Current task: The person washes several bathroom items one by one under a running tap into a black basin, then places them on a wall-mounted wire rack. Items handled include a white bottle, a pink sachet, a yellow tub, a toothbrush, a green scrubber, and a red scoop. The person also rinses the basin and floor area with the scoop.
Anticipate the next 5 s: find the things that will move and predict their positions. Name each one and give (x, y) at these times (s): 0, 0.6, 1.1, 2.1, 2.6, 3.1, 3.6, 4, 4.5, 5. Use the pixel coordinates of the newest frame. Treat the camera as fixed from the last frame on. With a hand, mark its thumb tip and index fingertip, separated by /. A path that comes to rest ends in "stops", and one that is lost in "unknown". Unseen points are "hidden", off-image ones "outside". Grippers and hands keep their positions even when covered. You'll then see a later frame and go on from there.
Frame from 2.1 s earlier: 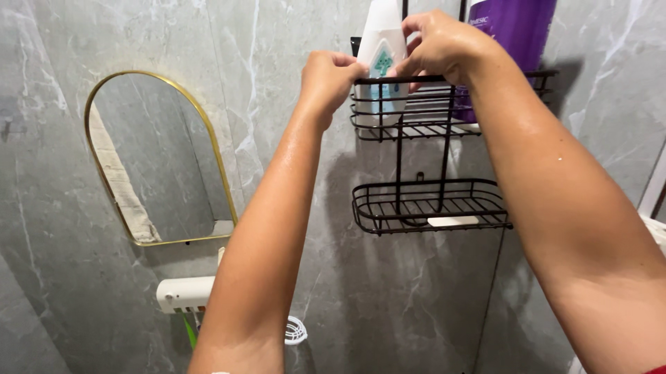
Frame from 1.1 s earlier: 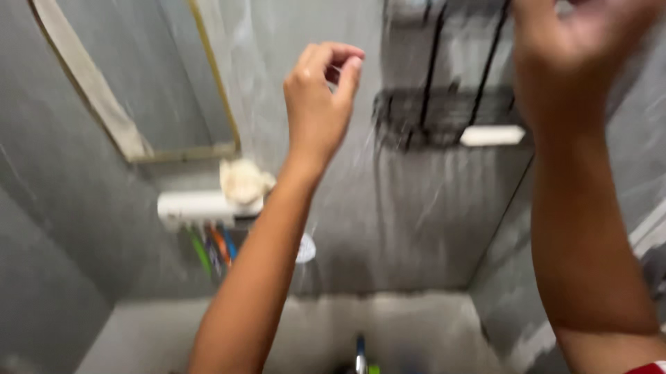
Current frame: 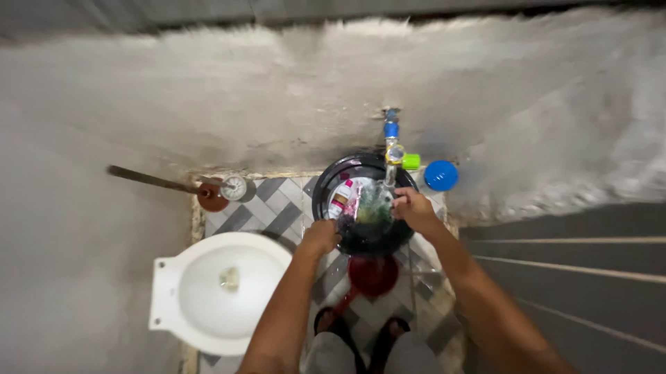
white GynePro bottle with pink cap: (340, 199) (346, 190) (376, 191) (382, 197) (375, 195) (378, 195) (379, 197) (381, 193) (382, 203) (384, 200)
left hand: (340, 238)/(335, 233) (355, 197)/(345, 188) (379, 204)/(376, 193) (376, 189)/(391, 194) (381, 206)/(369, 186) (385, 210)/(383, 196) (387, 212)/(381, 205) (387, 203)/(377, 185) (379, 198)/(387, 201) (370, 187)/(385, 189)
right hand: (400, 204)/(395, 195) (376, 199)/(370, 195) (384, 194)/(388, 186) (373, 186)/(376, 178) (381, 179)/(380, 174) (376, 185)/(382, 177) (383, 184)/(379, 175) (386, 181)/(390, 169) (382, 178)/(377, 174) (379, 175)/(376, 172)

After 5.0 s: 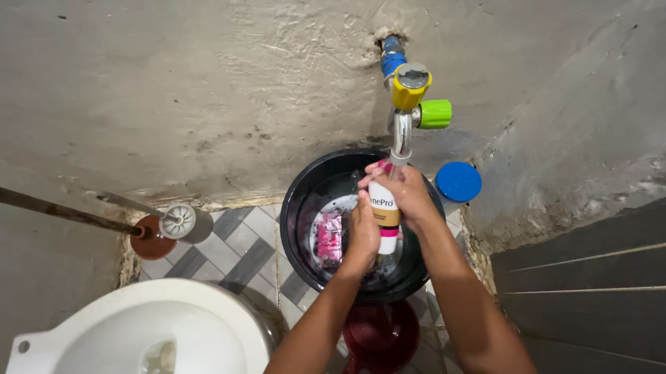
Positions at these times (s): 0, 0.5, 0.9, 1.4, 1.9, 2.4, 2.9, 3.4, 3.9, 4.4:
white GynePro bottle with pink cap: (385, 209) (379, 200) (382, 210) (373, 193) (373, 195) (390, 195) outside hidden hidden hidden
left hand: (361, 192)/(385, 196) (363, 190)/(365, 175) (352, 192)/(373, 187) (377, 197)/(361, 184) (383, 214)/(365, 177) (394, 224)/(382, 187) outside unknown
right hand: (375, 168)/(369, 167) (378, 174)/(378, 162) (372, 227)/(362, 190) (388, 196)/(386, 179) (377, 202)/(376, 178) (394, 203)/(396, 177) unknown

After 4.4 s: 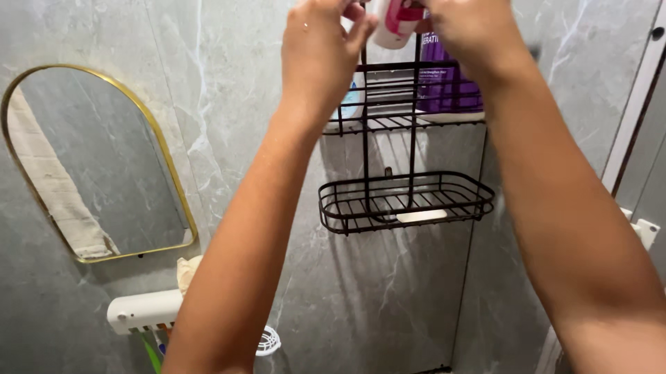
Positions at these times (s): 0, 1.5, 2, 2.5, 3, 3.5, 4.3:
white GynePro bottle with pink cap: (398, 19) (337, 105) hidden hidden hidden hidden hidden
left hand: (374, 14)/outside (300, 157)/(289, 137) outside outside outside outside outside
right hand: outside/(393, 5) (380, 84)/(399, 73) outside outside outside outside outside

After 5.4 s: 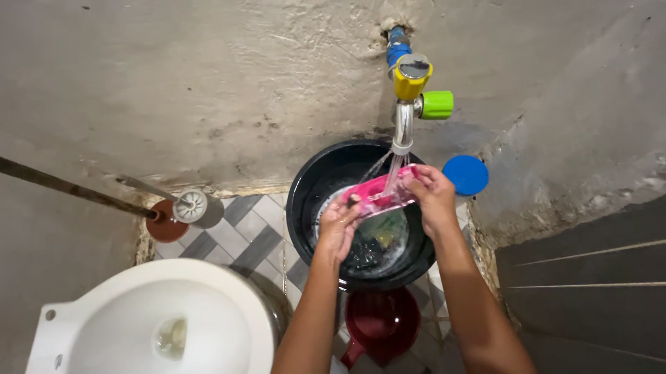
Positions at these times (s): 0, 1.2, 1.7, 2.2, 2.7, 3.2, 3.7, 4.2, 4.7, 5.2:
pink Sunsilk sachet: (383, 193) (379, 182) (375, 177) (400, 197) (507, 121) hidden hidden hidden hidden hidden
left hand: (357, 205)/(353, 193) (362, 177)/(368, 172) (368, 173)/(372, 164) (363, 188)/(367, 184) (370, 189)/(362, 199) unknown
right hand: (406, 179)/(410, 168) (388, 188)/(390, 184) (393, 179)/(393, 179) (405, 192)/(406, 192) (493, 155)/(486, 154) unknown

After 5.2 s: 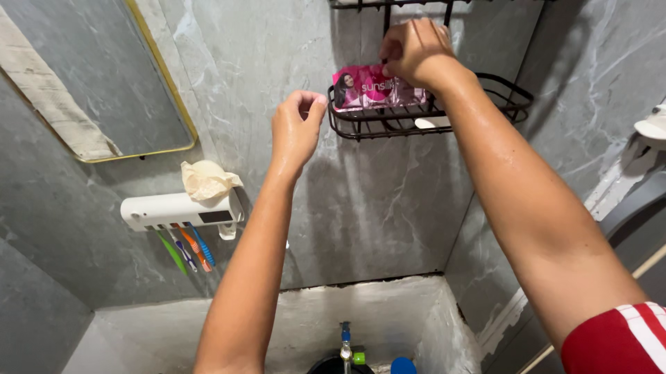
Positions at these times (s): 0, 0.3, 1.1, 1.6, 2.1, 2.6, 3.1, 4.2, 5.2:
left hand: (321, 98)/(320, 104) (323, 124)/(323, 124) (327, 348)/(319, 349) outside outside outside outside/(340, 369) (351, 368)/(343, 371) outside
right hand: (387, 68)/(388, 54) (396, 81)/(396, 63) (337, 337)/(337, 331) outside outside outside outside (365, 372)/(346, 372) outside

